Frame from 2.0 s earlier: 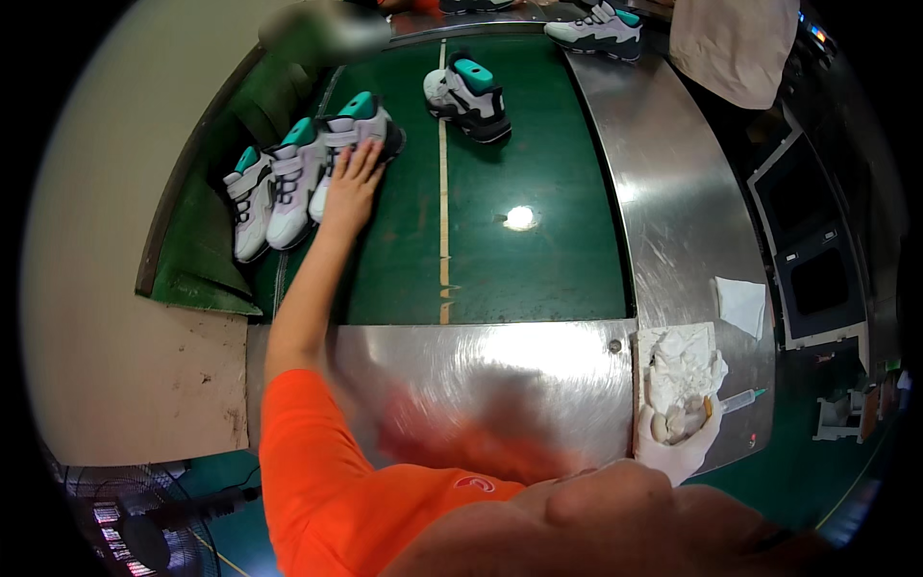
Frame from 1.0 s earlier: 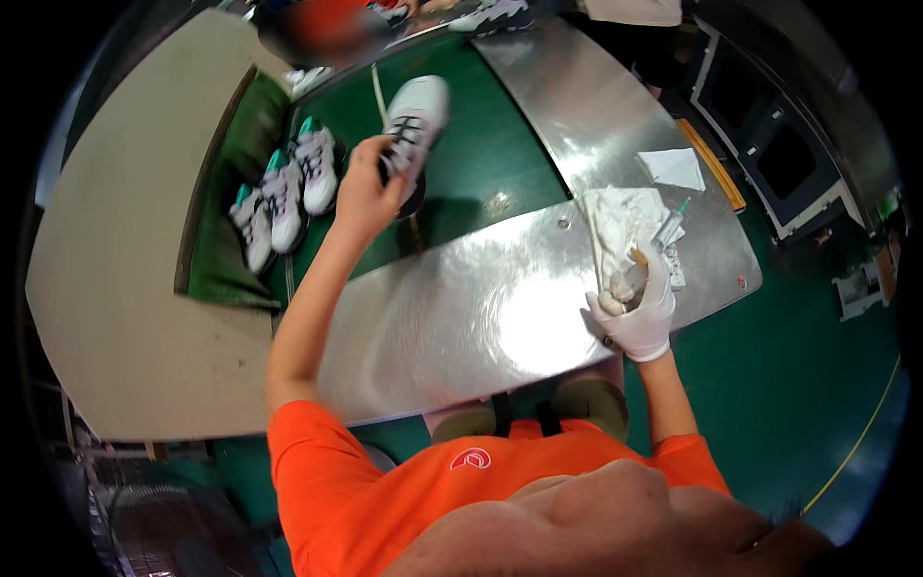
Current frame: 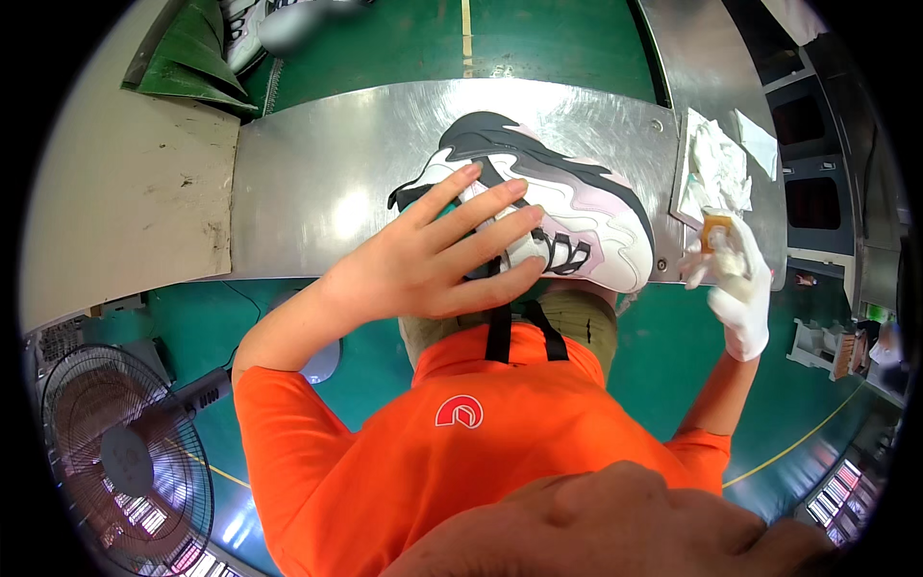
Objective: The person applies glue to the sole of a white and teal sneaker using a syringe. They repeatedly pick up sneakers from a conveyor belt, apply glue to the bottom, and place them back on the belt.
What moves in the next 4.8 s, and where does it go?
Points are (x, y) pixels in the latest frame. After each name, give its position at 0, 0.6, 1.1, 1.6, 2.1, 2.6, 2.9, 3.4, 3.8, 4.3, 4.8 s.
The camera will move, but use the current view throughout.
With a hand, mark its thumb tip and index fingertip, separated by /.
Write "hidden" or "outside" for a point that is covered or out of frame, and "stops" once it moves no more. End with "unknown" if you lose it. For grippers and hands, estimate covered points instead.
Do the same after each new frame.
white and teal sneaker: (526, 209) (514, 203) (513, 202) (530, 204) (531, 202) (536, 203) (545, 211) (540, 223) stops
glue syringe with teal tip: (717, 228) (628, 188) (627, 192) (655, 200) (677, 224) (693, 246) (701, 256) (691, 265) (683, 279) (685, 296) (693, 305)
left hand: (497, 263)/(529, 261) (512, 258)/(535, 256) (513, 259)/(535, 255) (505, 253)/(541, 250) (505, 256)/(541, 245) (493, 244)/(532, 225) (496, 251)/(536, 229) (507, 277)/(544, 261) (509, 284)/(543, 268) stops
right hand: (705, 287)/(707, 211) (757, 281)/(628, 187) (752, 279)/(638, 187) (769, 260)/(728, 221) (777, 289)/(678, 207) (771, 329)/(694, 237) (773, 329)/(684, 245) (754, 340)/(690, 256) (734, 358)/(687, 267) (728, 383)/(689, 283) (728, 395)/(682, 290)

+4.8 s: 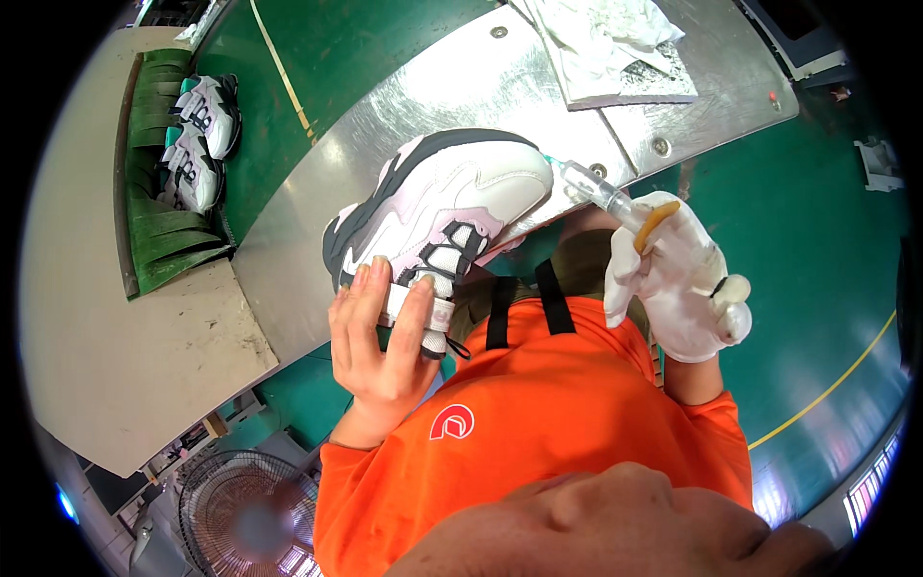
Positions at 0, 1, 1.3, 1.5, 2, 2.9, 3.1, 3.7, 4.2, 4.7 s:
white and teal sneaker: (428, 224) (419, 167) (414, 166) (400, 178) (248, 241) (331, 207) (408, 168) (357, 269) (357, 265) (350, 268)
glue syringe with teal tip: (632, 213) (566, 218) (559, 230) (564, 222) (329, 192) (351, 4) (488, 19) (439, 112) (340, 155) (321, 180)
left hand: (426, 299)/(421, 278) (372, 242)/(359, 156) (399, 141)/(429, 78) (509, 142)/(518, 119) (213, 178)/(249, 108) (327, 116)/(319, 36) (355, 204)/(306, 103) (326, 310)/(314, 322) stops
right hand: (738, 324)/(622, 198) (582, 341)/(560, 253) (568, 336)/(546, 260) (576, 338)/(555, 245) (462, 355)/(319, 220) outside (538, 34)/(495, 6) (483, 208)/(451, 80) (398, 211)/(350, 182) (376, 226)/(337, 205)

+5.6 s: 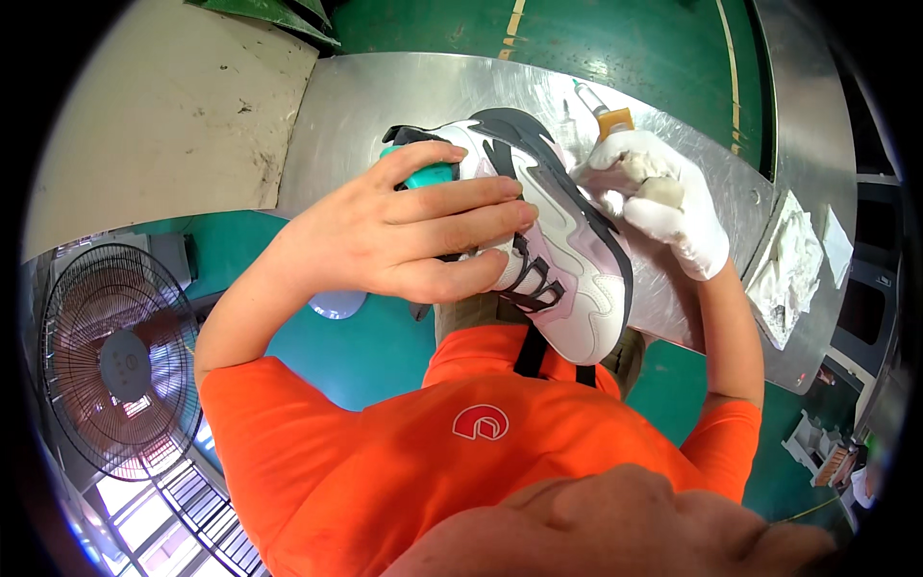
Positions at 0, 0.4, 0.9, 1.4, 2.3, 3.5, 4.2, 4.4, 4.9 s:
white and teal sneaker: (526, 228) (532, 229) (532, 230) (534, 228) (535, 228) (571, 221) stops
glue syringe with teal tip: (609, 118) (614, 69) (584, 46) (603, 105) (590, 110) (766, 326) (694, 348) (690, 353) (679, 362)
left hand: (476, 246)/(472, 253) (470, 244)/(487, 253) (469, 242)/(491, 249) (481, 247)/(488, 244) (478, 247)/(485, 240) (480, 241)/(517, 224) (486, 254)/(511, 239) (488, 255)/(516, 240) (481, 249)/(523, 238)
right hand: (621, 209)/(598, 160) (581, 138)/(585, 93) (569, 133)/(567, 91) (601, 198)/(575, 152) (600, 213)/(580, 173) (715, 363)/(770, 309) (691, 428)/(680, 333) (672, 449)/(685, 349) (649, 449)/(682, 365)

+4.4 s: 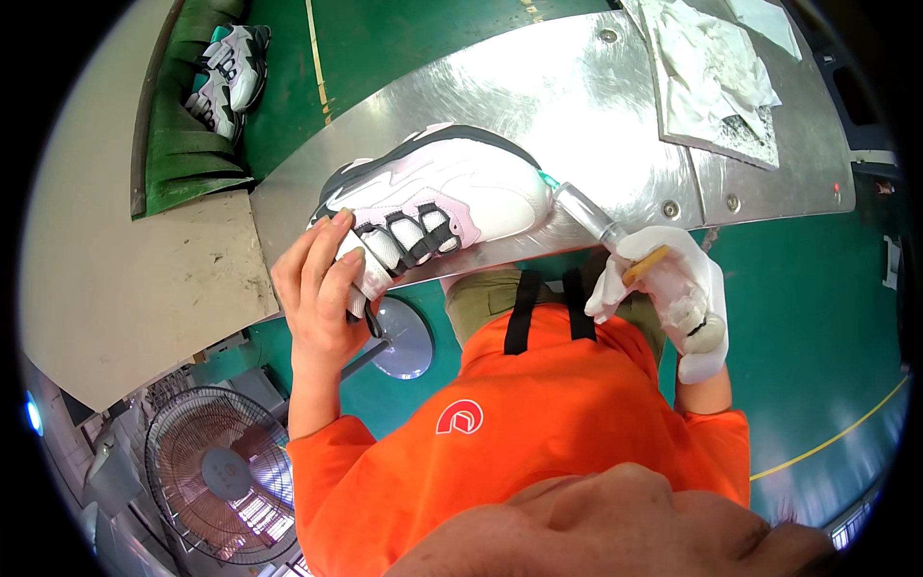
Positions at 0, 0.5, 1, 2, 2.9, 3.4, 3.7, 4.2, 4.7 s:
white and teal sneaker: (430, 202) (428, 202) (430, 201) (323, 92) (400, 169) (391, 158) (370, 141) (257, 70) (250, 76)
glue syringe with teal tip: (623, 242) (621, 260) (575, 101) (660, 80) (532, 46) (499, 18) (594, 38) (757, 182) (754, 184)
left hand: (387, 268)/(356, 250) (380, 266)/(354, 247) (377, 267)/(362, 250) (305, 164)/(234, 144) (351, 252)/(270, 226) (353, 244)/(267, 211) (341, 213)/(270, 175) (249, 41)/(220, 39) outside
right hand: (671, 368)/(615, 241) (651, 378)/(619, 262) (536, 236)/(579, 93) (611, 178)/(657, 66) (537, 191)/(485, 80) (510, 172)/(452, 54) (567, 153)/(559, 18) (696, 248)/(748, 162) (666, 229)/(737, 184)

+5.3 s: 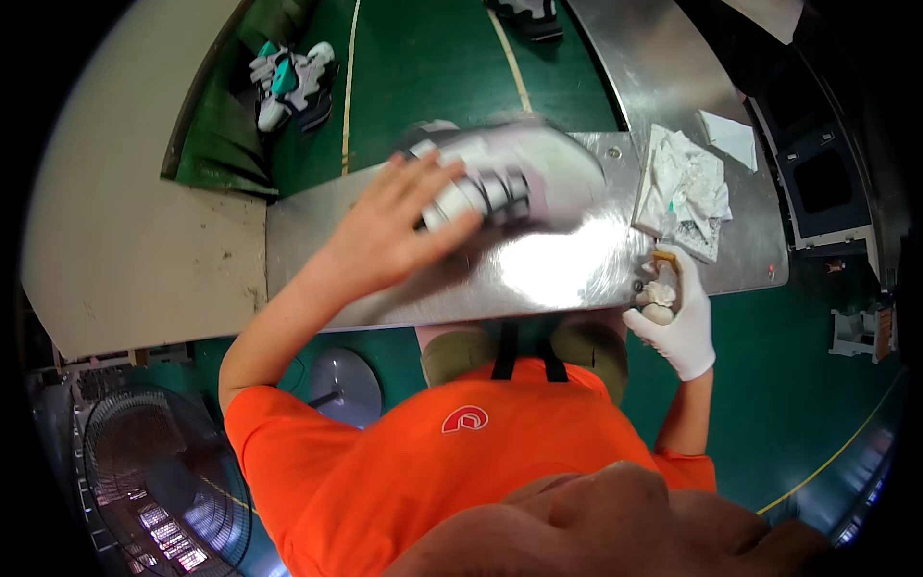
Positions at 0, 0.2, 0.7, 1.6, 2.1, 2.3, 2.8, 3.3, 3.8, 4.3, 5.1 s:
white and teal sneaker: (502, 180) (493, 257) (499, 249) (494, 252) (496, 250) (493, 249) (492, 249) (506, 254) (513, 267) (517, 268) (526, 266)
glue syringe with teal tip: (665, 252) (680, 249) (647, 236) (575, 219) (593, 222) (613, 227) (645, 252) (659, 267) (662, 290) (659, 319) (658, 327)
left hand: (433, 222)/(468, 206) (450, 307)/(477, 304) (478, 300)/(493, 299) (483, 297)/(494, 299) (475, 296)/(497, 296) (475, 296)/(498, 296) (470, 294)/(490, 293) (467, 299)/(493, 293) (480, 317)/(489, 296) (480, 323)/(490, 298) (484, 322)/(500, 291)
right hand: (632, 311)/(660, 249) (663, 310)/(678, 242) (684, 309)/(654, 227) (678, 263)/(596, 205) (725, 262)/(623, 205) (739, 266)/(636, 216) (741, 299)/(659, 238) (746, 331)/(653, 261) (739, 363)/(654, 286) (726, 392)/(658, 305) (699, 409)/(643, 317)

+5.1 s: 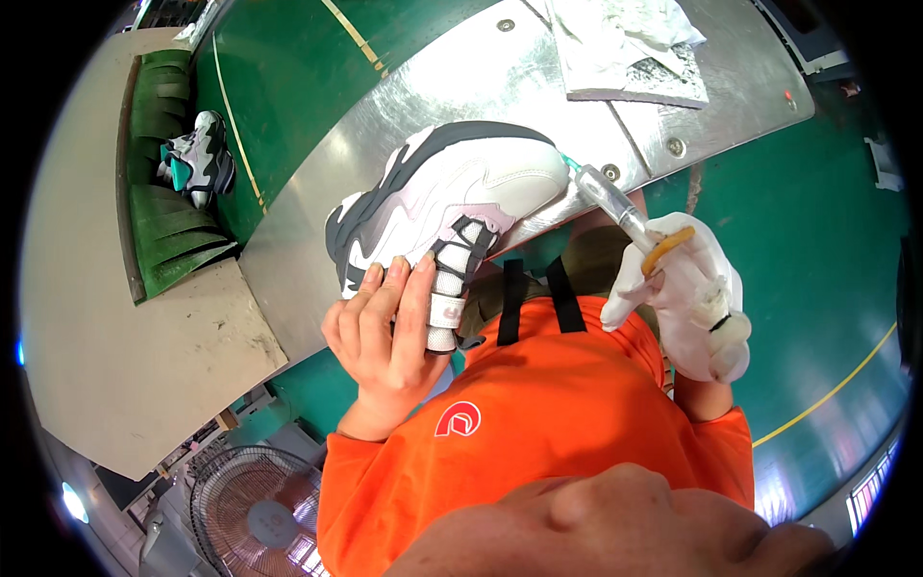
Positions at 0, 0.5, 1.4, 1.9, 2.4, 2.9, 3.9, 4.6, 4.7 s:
white and teal sneaker: (437, 219) (444, 171) (408, 165) (291, 193) (342, 209) (318, 153) (208, 138) (208, 138) (214, 111)
glue syringe with teal tip: (645, 238) (616, 212) (588, 220) (293, 124) (267, 155) (395, 2) outside (696, 66) (710, 64)
left hand: (430, 295)/(422, 260) (391, 255)/(382, 173) (515, 125)/(527, 109) (223, 149)/(257, 83) (230, 199)/(247, 160) (227, 159)/(241, 151) outside (203, 49)/(193, 55) (212, 94)/(201, 98)
right hand: (727, 369)/(630, 221) (631, 365)/(620, 255) (595, 343)/(578, 235) (433, 246)/(322, 109) (294, 181)/(293, 129) (455, 64)/outside (757, 3)/outside (658, 141)/(691, 65) (675, 140)/(699, 74)

